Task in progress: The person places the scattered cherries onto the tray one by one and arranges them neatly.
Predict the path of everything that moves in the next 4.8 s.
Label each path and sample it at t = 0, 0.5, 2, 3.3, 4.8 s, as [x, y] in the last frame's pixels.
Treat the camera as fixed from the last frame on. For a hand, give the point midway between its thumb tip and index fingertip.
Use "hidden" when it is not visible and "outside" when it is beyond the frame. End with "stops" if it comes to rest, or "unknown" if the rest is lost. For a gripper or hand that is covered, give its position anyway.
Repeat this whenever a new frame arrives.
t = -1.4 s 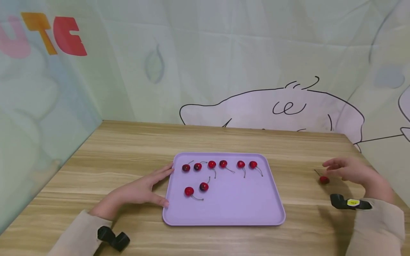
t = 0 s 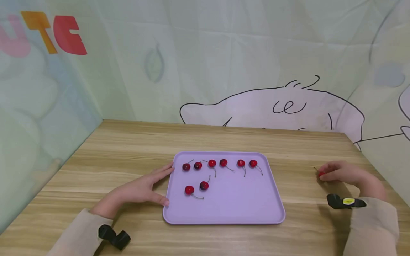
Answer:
red cherry with stem: [322, 175] [318, 164] [276, 154] [231, 175] [223, 184]
right hand: [310, 175] [305, 166] [265, 156] [220, 175] [213, 185]

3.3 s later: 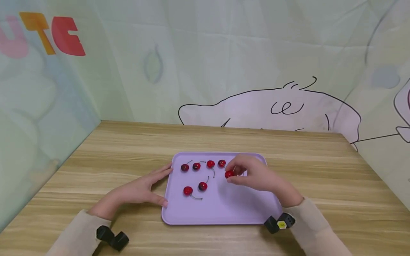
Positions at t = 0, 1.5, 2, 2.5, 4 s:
red cherry with stem: [229, 175] [222, 185] [223, 185] [223, 185] hidden
right hand: [219, 176] [211, 186] stops

